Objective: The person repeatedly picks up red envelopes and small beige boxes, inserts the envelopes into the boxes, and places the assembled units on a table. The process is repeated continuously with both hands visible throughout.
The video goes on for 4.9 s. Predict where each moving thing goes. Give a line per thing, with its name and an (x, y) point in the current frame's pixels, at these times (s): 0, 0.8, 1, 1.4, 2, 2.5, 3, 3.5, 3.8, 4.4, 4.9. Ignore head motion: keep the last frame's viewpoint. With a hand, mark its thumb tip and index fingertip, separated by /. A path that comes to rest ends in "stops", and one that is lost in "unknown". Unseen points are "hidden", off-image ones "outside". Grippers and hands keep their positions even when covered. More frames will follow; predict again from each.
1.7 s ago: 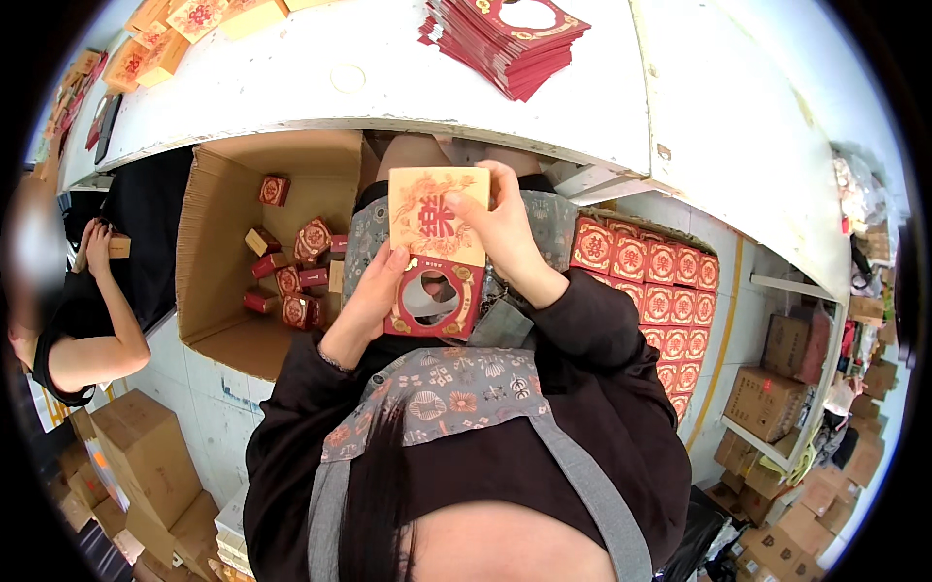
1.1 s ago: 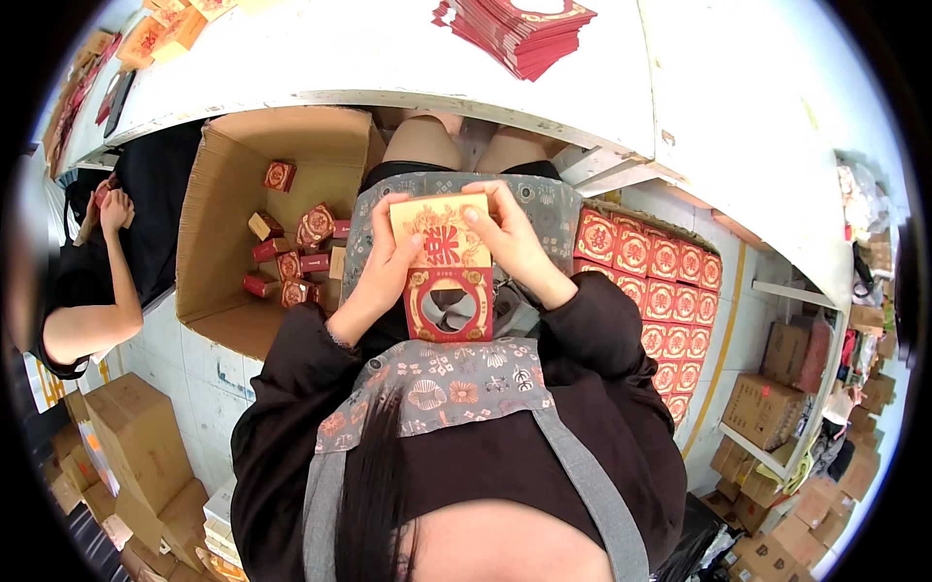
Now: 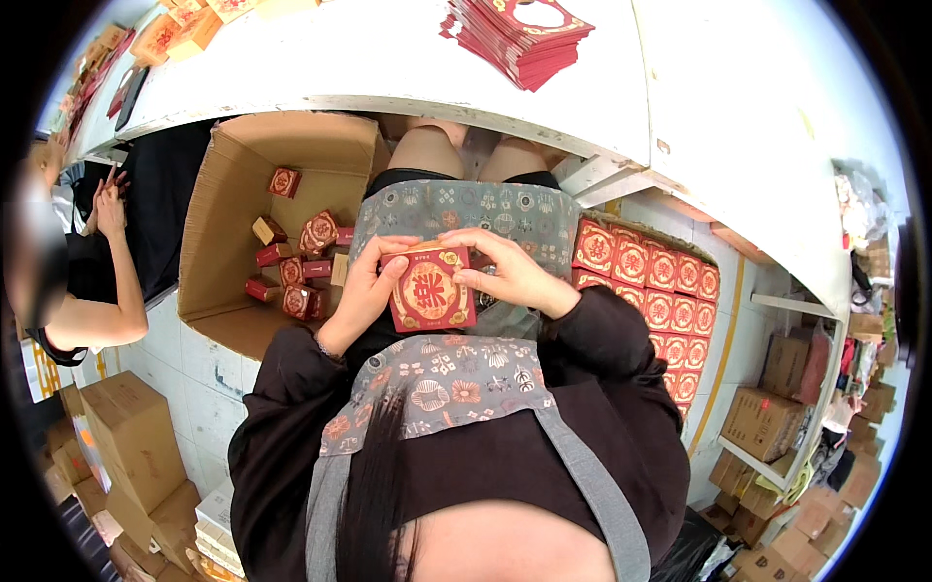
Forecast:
red paper sleeve with window: (534, 13) outside (423, 52) (377, 91) (270, 140) (306, 129) (444, 139) (502, 209) (509, 232) (490, 250) (476, 266)
beige printed box: hidden outside outside outside outside (385, 107) (585, 103) (560, 165) (541, 181) (509, 182) (486, 204)
left hand: (403, 262)/(405, 254) (374, 185)/(366, 155) (418, 113)/(290, 40) (371, 139)/(273, 87) (253, 159)/(252, 132) (282, 116)/(310, 102) (435, 183)/(421, 121) (494, 231)/(491, 178) (501, 231)/(496, 187) (474, 223)/(477, 209) (459, 232)/(463, 231)
right hand: (461, 280)/(448, 245) outside (482, 39)/(487, 17) (395, 85)/(421, 39) outside (375, 130)/(380, 75) (607, 98)/(599, 41) (572, 152)/(548, 102) (550, 183)/(535, 124) (540, 150)/(546, 141) (515, 180)/(517, 174)

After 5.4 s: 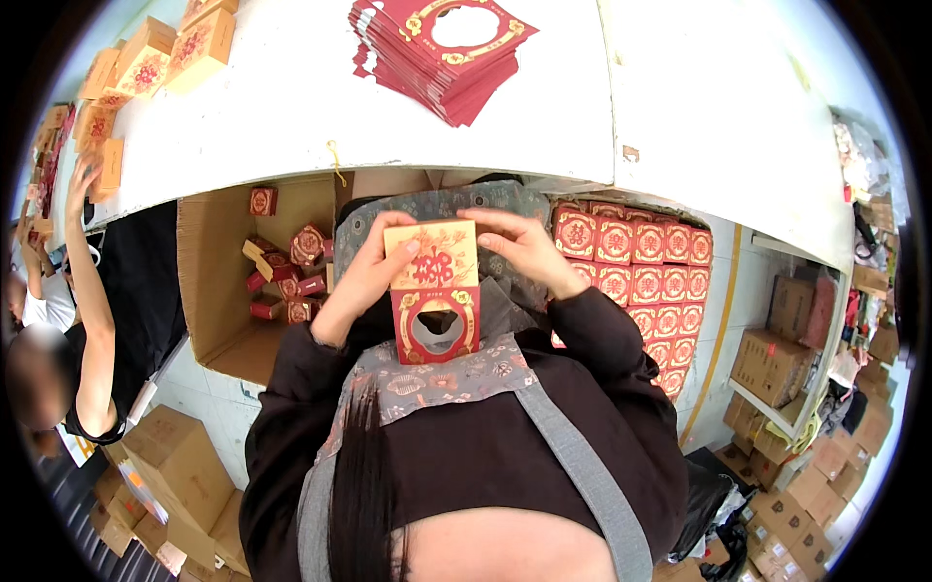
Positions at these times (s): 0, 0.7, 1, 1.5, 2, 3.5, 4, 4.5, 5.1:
red paper sleeve with window: (437, 323) (435, 323) (333, 285) hidden hidden hidden hidden hidden hidden
beige printed box: (431, 259) (436, 311) (319, 270) hidden hidden hidden hidden hidden hidden
red paper sleeve with window: (459, 23) (459, 23) (459, 23) (358, 119) (220, 250) (403, 262) (426, 285) (428, 316) (423, 319)
beige printed box: (200, 49) (200, 49) (200, 49) (200, 49) (200, 49) (456, 185) (427, 197) (434, 243) (422, 301)
left hand: (417, 241)/(414, 224) (418, 303)/(420, 282) (323, 286)/(303, 259) (363, 138)/(209, 87) (199, 298)/(198, 247) (401, 285)/(381, 193) (403, 245)/(406, 212) (408, 274)/(404, 250) (404, 279)/(403, 261)
right hand: (480, 236)/(466, 216) (481, 284)/(471, 277) (465, 164)/(463, 135) (441, 93)/(451, 23) (238, 227)/(244, 200) (478, 169)/(459, 104) (438, 182)/(455, 143) (450, 236)/(457, 213) (468, 266)/(456, 256)

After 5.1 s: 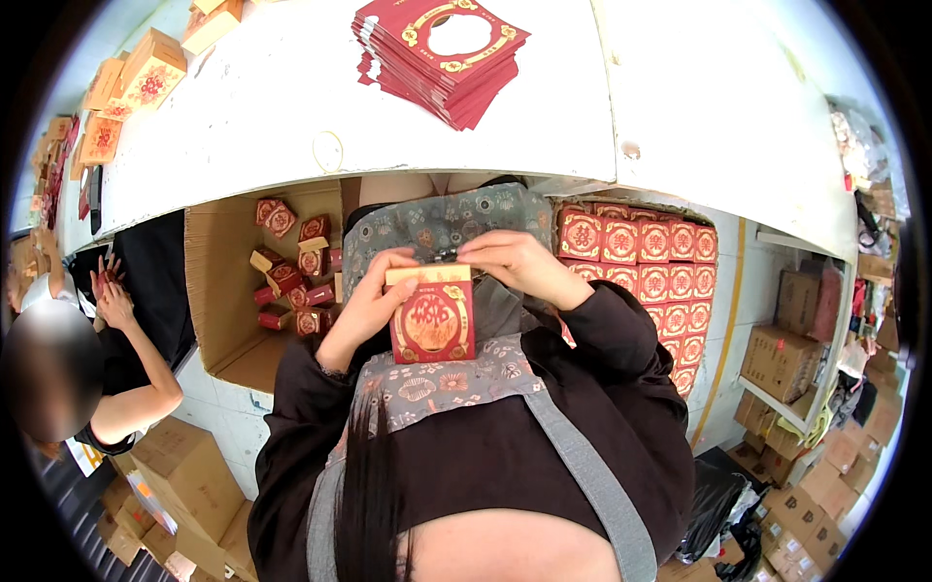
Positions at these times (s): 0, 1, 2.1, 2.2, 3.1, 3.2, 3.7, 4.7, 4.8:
red paper sleeve with window: (450, 31) (437, 19) (212, 75) (222, 24) (206, 117) (208, 121) (317, 230) (481, 331) (481, 336)
beige printed box: hidden hidden outside outside outside (263, 0) (322, 146) (520, 255) (523, 257)
left hand: (413, 281)/(412, 264) (325, 184)/(247, 150) (171, 83)/(182, 71) (178, 36)/(190, 26) (179, 140)/(181, 126) (181, 146)/(178, 132) (320, 244)/(273, 203) (465, 338)/(467, 261) (466, 347)/(468, 263)
right hand: (476, 267)/(464, 257) (466, 35)/outside outside outside outside outside (355, 172)/(276, 38) (513, 234)/(492, 197) (517, 235)/(496, 202)

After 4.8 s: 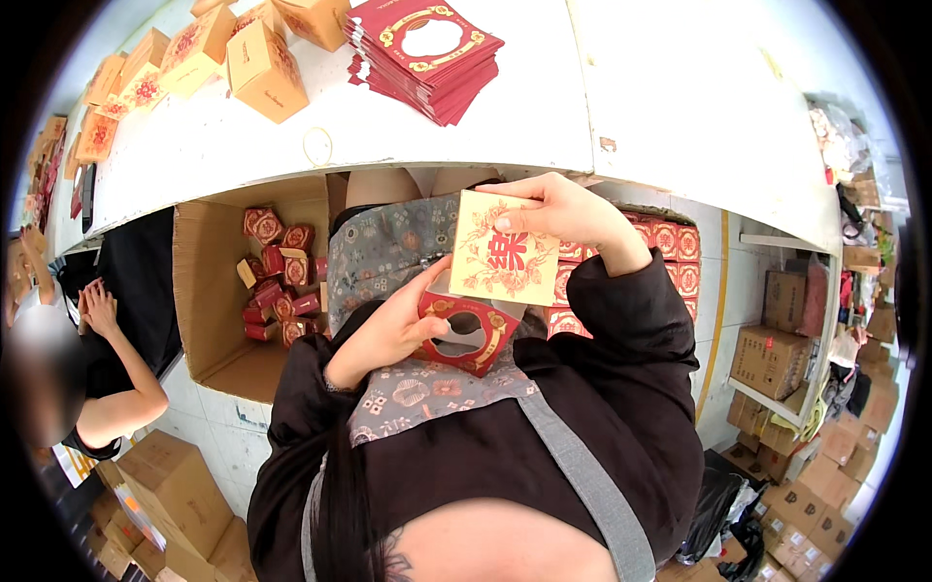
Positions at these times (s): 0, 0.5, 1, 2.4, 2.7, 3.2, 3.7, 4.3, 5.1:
red paper sleeve with window: (466, 329) (476, 327) (443, 334) hidden hidden hidden hidden hidden hidden
beige printed box: (505, 247) (485, 252) (446, 254) hidden hidden hidden hidden hidden hidden
red paper sleeve with window: (428, 33) (428, 33) (428, 33) (443, 36) (364, 158) (315, 278) (281, 264) (415, 286) (446, 318)
beige printed box: (266, 71) (266, 71) (266, 71) (266, 71) (266, 71) (266, 71) (261, 66) (475, 217) (476, 244)
left hand: (451, 332)/(451, 257) (459, 292)/(448, 245) (415, 286)/(421, 263) (294, 255)/(278, 227) (360, 157)/(232, 101) (301, 327)/(297, 272) (271, 280)/(235, 239) (404, 270)/(399, 220) (440, 285)/(437, 244)
right hand: (498, 225)/(477, 197) (479, 235)/(469, 202) (463, 220)/(464, 212) (473, 40)/(506, 26) (435, 123)/(422, 70) (336, 255)/(336, 226) (250, 92)/(279, 16) (485, 191)/(456, 165) (441, 198)/(424, 169)

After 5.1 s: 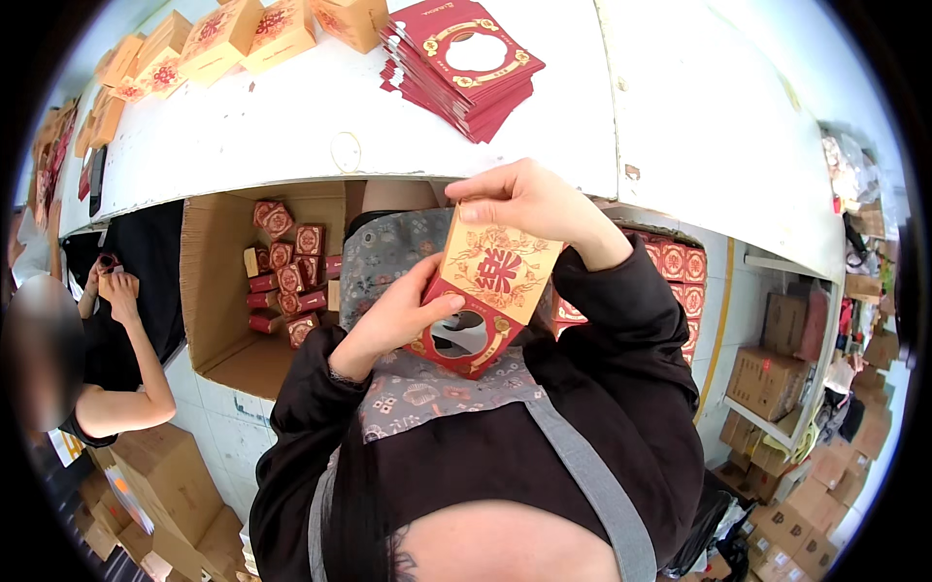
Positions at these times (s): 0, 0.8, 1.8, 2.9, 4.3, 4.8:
red paper sleeve with window: (463, 332) (443, 345) (315, 300) hidden hidden hidden
beige printed box: (498, 262) (437, 277) (303, 288) hidden hidden hidden
red paper sleeve with window: (469, 47) (469, 47) (469, 47) (332, 234) (345, 244) (449, 304)
beige printed box: (349, 19) (349, 19) (349, 19) (349, 19) (400, 187) (458, 221)
left hand: (461, 301)/(459, 258) (419, 285)/(399, 235) (308, 304)/(284, 275) (329, 255)/(258, 219) (357, 281)/(323, 206) (434, 275)/(434, 232)
right hand: (471, 216)/(454, 185) (475, 254)/(461, 232) (490, 120)/(522, 84) (359, 213)/(368, 195) (414, 171)/(364, 122) (451, 204)/(443, 169)

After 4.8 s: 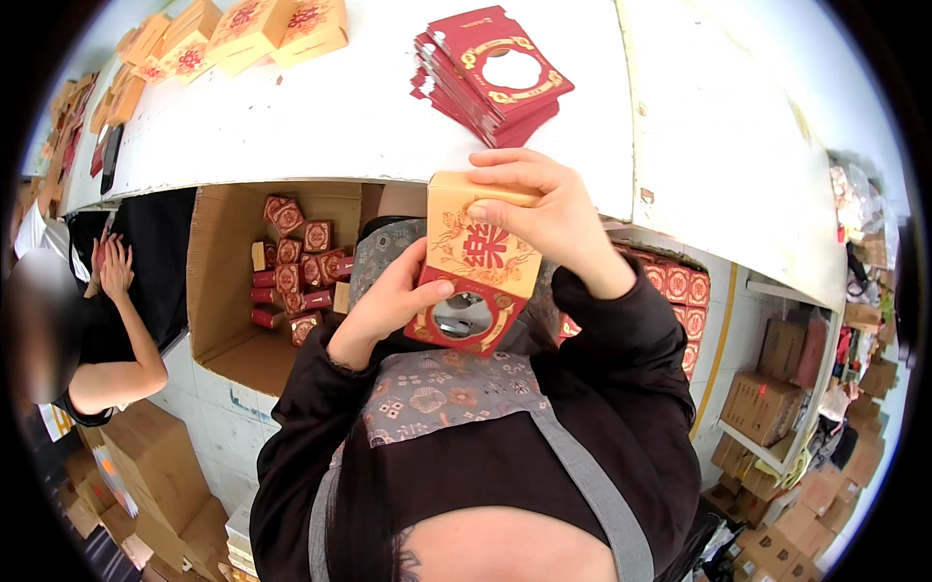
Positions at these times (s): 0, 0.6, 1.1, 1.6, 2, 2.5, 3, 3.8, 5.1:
red paper sleeve with window: (463, 313) (465, 354) (459, 366) (458, 356) (418, 344) hidden hidden hidden hidden
beige printed box: (482, 233) (480, 271) (453, 300) (457, 346) (413, 333) hidden hidden hidden hidden
red paper sleeve with window: (502, 61) (502, 61) (502, 61) (502, 61) (502, 61) (529, 43) (367, 172) (277, 248) (470, 343)
beige printed box: (249, 31) (249, 31) (249, 31) (249, 31) (249, 31) (249, 31) (249, 31) (232, 42) (480, 257)
left hand: (453, 283)/(454, 241) (450, 311)/(452, 288) (434, 285)/(435, 262) (435, 317)/(442, 308) (379, 321)/(377, 303) (368, 208)/(339, 166) (355, 219)/(269, 165) (260, 269)/(241, 233) (459, 293)/(454, 264)
right hand: (477, 215)/(472, 181) (504, 236)/(504, 226) (500, 281)/(483, 261) (499, 319)/(490, 308) (501, 268)/(492, 253) (551, 62)/(578, 26) (390, 149)/(381, 88) (250, 72)/(248, 10) (493, 237)/(498, 212)

